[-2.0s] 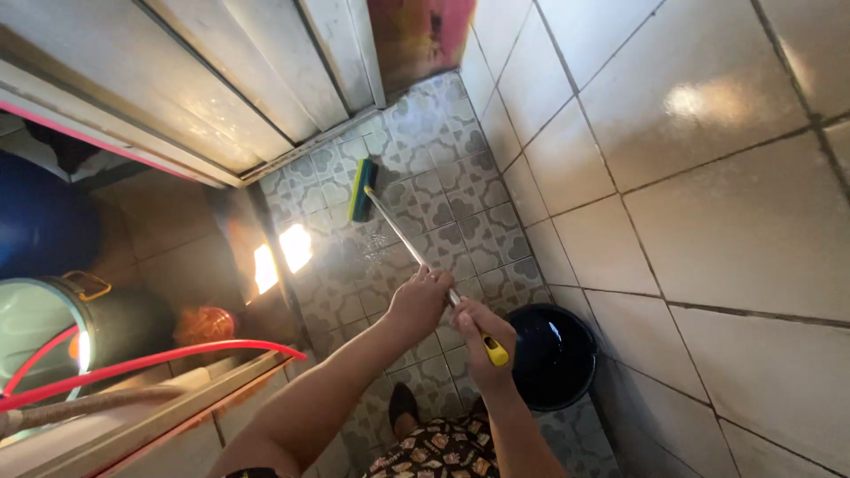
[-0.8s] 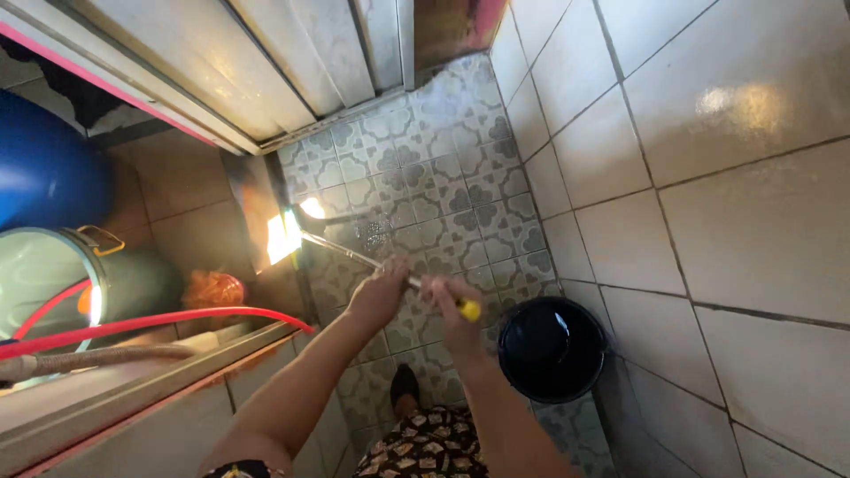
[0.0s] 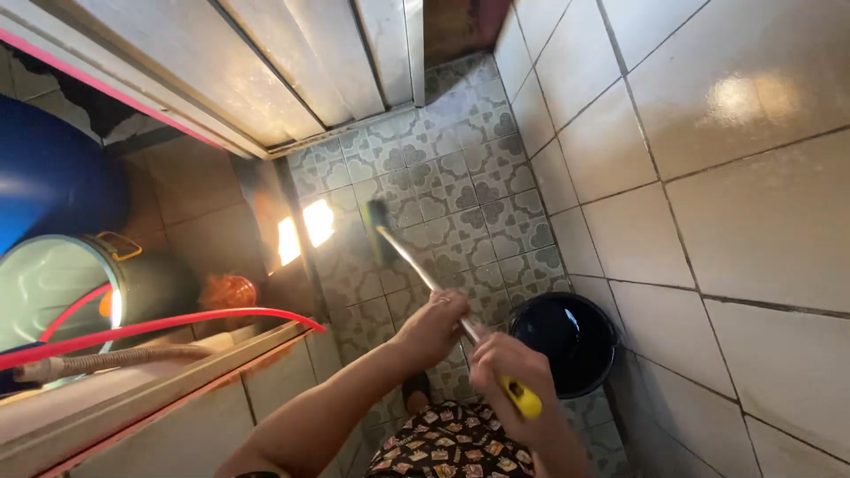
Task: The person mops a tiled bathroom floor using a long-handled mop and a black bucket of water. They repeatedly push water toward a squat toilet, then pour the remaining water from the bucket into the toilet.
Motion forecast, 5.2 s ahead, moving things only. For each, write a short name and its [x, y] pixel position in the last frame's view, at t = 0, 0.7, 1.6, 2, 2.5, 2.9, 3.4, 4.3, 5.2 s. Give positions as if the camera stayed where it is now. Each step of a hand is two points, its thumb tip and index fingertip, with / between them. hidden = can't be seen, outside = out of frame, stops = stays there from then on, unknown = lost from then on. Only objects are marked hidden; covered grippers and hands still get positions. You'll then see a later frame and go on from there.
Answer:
long-handled floor brush with yellow grip: [420, 270] [454, 267] [485, 277] [478, 262] [434, 236] [363, 251] [267, 238] [332, 291] [418, 289]
left hand: [462, 322]/[463, 323] [487, 304]/[492, 314] [518, 343]/[518, 336] [500, 314]/[500, 305] [473, 272]/[474, 254] [407, 276]/[411, 270] [309, 265]/[312, 254] [384, 306]/[385, 296] [463, 297]/[465, 294]
right hand: [474, 369]/[486, 392] [518, 358]/[507, 378] [523, 383]/[517, 376] [524, 356]/[522, 363] [537, 298]/[527, 309] [433, 342]/[427, 342] [322, 311]/[318, 323] [430, 346]/[430, 362] [526, 379]/[522, 392]

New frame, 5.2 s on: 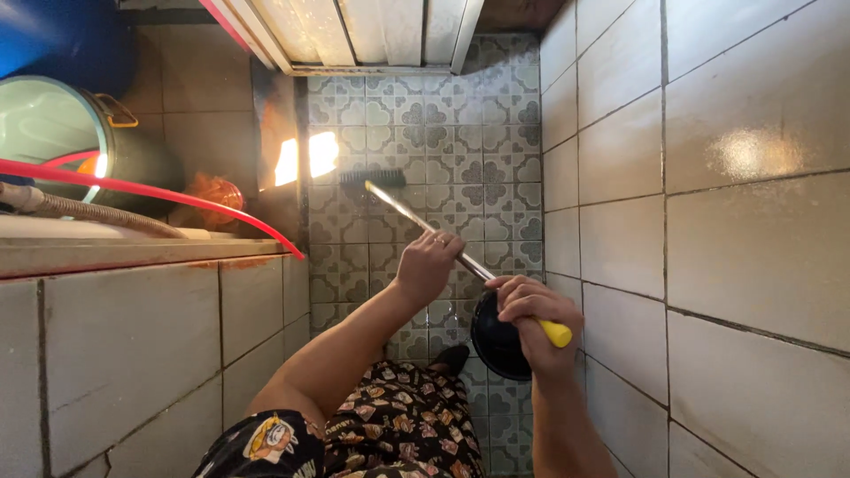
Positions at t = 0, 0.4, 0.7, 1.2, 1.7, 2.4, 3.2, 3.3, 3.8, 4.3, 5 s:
long-handled floor brush with yellow grip: [420, 222] [329, 149] [274, 139] [297, 188] [339, 272] [384, 289] [348, 249] [337, 230] [336, 205] [330, 231] [290, 201]
left hand: [453, 248]/[456, 246] [362, 188]/[370, 183] [306, 186]/[319, 177] [334, 226]/[340, 215] [381, 290]/[380, 276] [456, 319]/[444, 317] [398, 274]/[391, 280] [393, 249]/[392, 253] [409, 200]/[396, 203] [381, 267]/[379, 266] [353, 215]/[345, 226]
right hand: [506, 312]/[499, 323] [381, 255]/[375, 268] [308, 228]/[308, 237] [349, 276]/[349, 294] [423, 352]/[426, 370] [470, 402]/[463, 397] [359, 333]/[347, 336] [360, 280]/[347, 289] [407, 171]/[388, 172] [361, 303]/[350, 300] [318, 228]/[320, 254]

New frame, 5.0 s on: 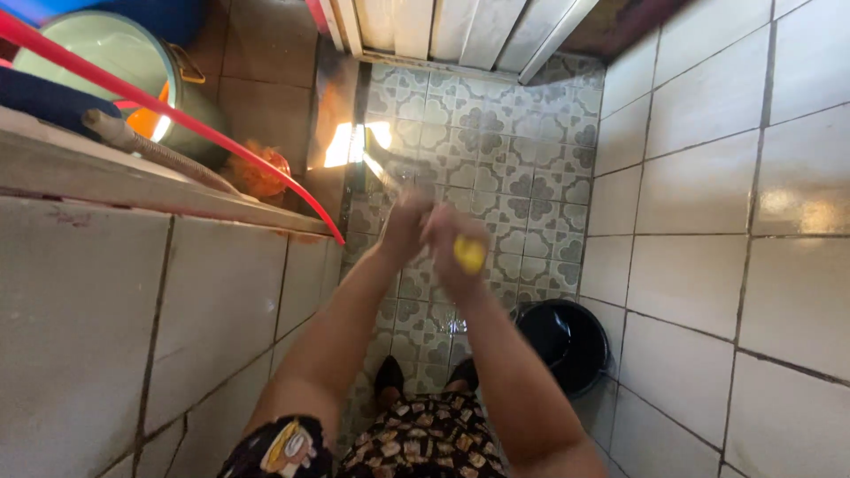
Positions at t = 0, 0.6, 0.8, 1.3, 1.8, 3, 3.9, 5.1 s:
long-handled floor brush with yellow grip: [388, 182] [380, 175] [378, 224] [387, 217] [382, 232] [410, 225] [448, 269] [503, 221]
left hand: [435, 207]/[425, 217] [435, 205]/[430, 206] [423, 248]/[409, 263] [422, 255]/[414, 242] [407, 247]/[401, 258] [454, 235]/[444, 250] [465, 293]/[465, 282] [521, 252]/[504, 252]
right hand: [432, 213]/[424, 240] [438, 208]/[426, 236] [409, 290]/[401, 315] [395, 291]/[408, 309] [375, 330]/[384, 345] [481, 275]/[482, 310] [506, 347]/[504, 379] [575, 313]/[571, 343]

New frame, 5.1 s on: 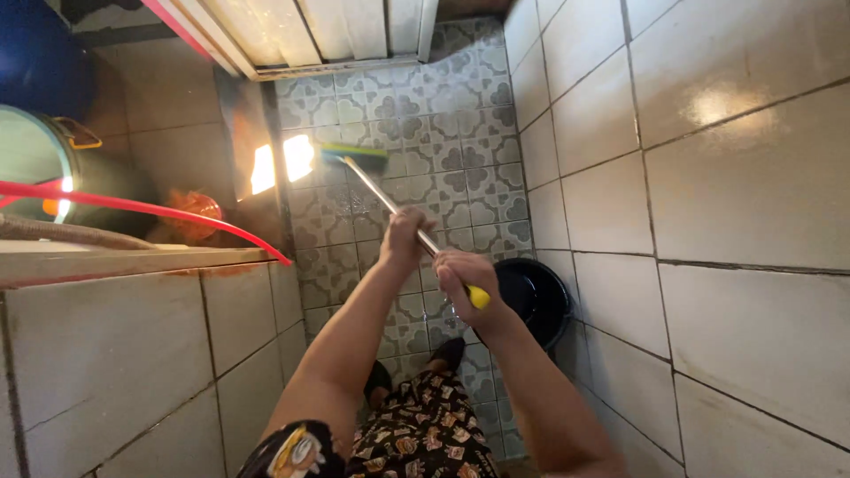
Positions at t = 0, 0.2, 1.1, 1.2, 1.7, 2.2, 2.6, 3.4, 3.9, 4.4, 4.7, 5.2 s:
long-handled floor brush with yellow grip: [386, 202] [416, 225] [452, 158] [471, 168] [430, 152] [460, 194] [458, 196] [421, 178] [431, 188] [470, 216] [504, 220] [441, 173]
black bucket: [529, 301] [529, 301] [529, 301] [529, 301] [529, 301] [504, 308] [504, 314] [506, 243] [515, 267] [530, 307] [542, 305] [542, 305]
left hand: [434, 226]/[418, 231] [452, 253]/[447, 255] [479, 204]/[477, 196] [488, 208]/[489, 202] [479, 171]/[464, 175] [511, 229]/[500, 225] [506, 229]/[496, 225] [475, 217]/[465, 213] [481, 224]/[471, 221] [521, 258]/[508, 255] [538, 259]/[529, 257] [460, 204]/[450, 205]
right hand: [441, 274]/[452, 304] [478, 307]/[487, 332] [523, 226]/[517, 252] [537, 221]/[531, 257] [532, 228]/[550, 211] [529, 328]/[540, 331] [516, 330]/[533, 327] [560, 221]/[545, 233] [551, 290]/[568, 279] [537, 313]/[575, 298] [587, 320]/[581, 308] [477, 223]/[471, 243]

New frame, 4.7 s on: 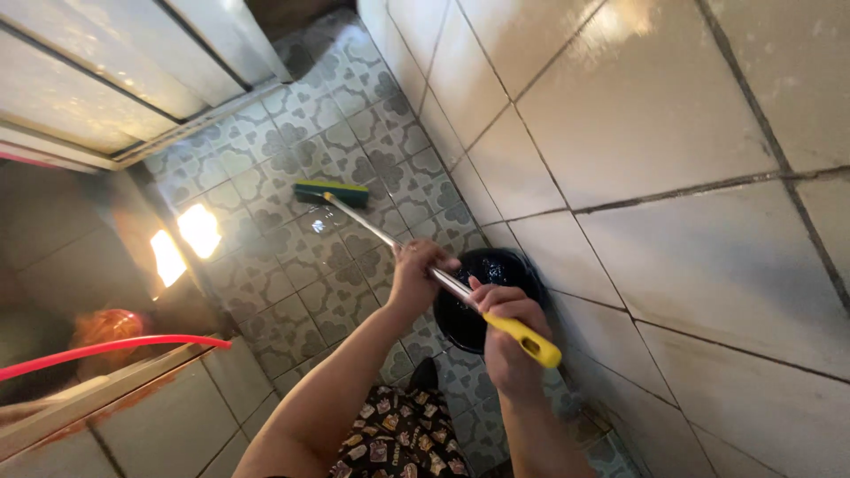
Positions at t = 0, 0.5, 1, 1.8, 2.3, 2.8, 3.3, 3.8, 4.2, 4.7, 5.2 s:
long-handled floor brush with yellow grip: [386, 239] [302, 213] [209, 203] [331, 151] [378, 117] [343, 98] [311, 76] [288, 16] outside [379, 121] [364, 75]
left hand: [453, 257]/[444, 258] [355, 229]/[343, 235] [285, 225]/[292, 222] [390, 184]/[382, 196] [411, 170]/[408, 154] [375, 160]/[385, 151] [321, 152]/[338, 117] [294, 136]/[312, 95] [329, 157]/[350, 125] [407, 209]/[433, 180] [346, 133]/[341, 126]
right hand: [491, 330]/[485, 317] [338, 265]/[341, 290] [249, 259]/[272, 283] [336, 221]/[356, 250] [392, 175]/[397, 196] [355, 160]/[353, 175] [319, 142]/[327, 171] [292, 92]/[292, 115] [329, 74]/[331, 96] [349, 100]/[363, 134] [261, 47]/[271, 44]

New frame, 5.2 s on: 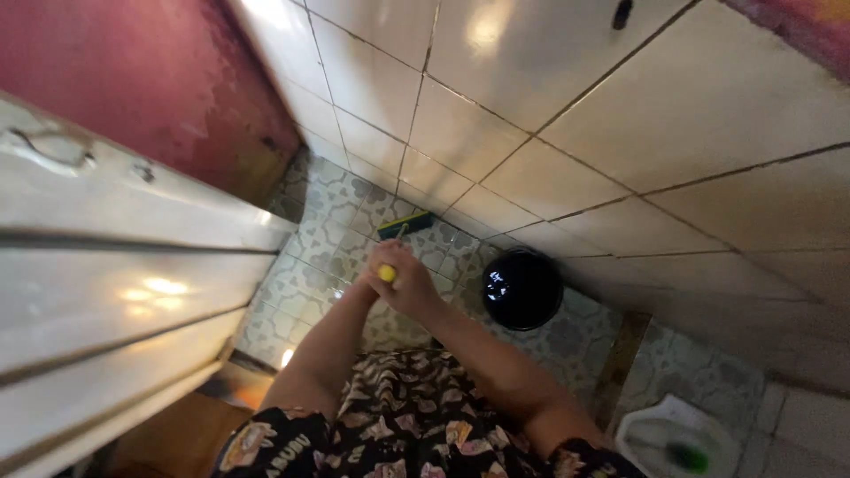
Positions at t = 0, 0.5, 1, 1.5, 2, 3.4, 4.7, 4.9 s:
long-handled floor brush with yellow grip: [397, 239] [360, 238] [368, 252] [410, 276] [442, 297] [418, 324] [404, 400] [450, 418]
left hand: [391, 264]/[385, 261] [388, 289]/[392, 280] [404, 296]/[406, 287] [421, 322]/[425, 321] [428, 331]/[430, 332] [379, 360]/[394, 358] [401, 430]/[402, 428] [412, 427]/[420, 421]
right hand: [370, 276]/[374, 272] [379, 293]/[371, 295] [407, 312]/[404, 307] [436, 364]/[431, 351] [406, 362]/[408, 353] [371, 378]/[379, 370] [355, 394]/[366, 402] [418, 413]/[422, 416]

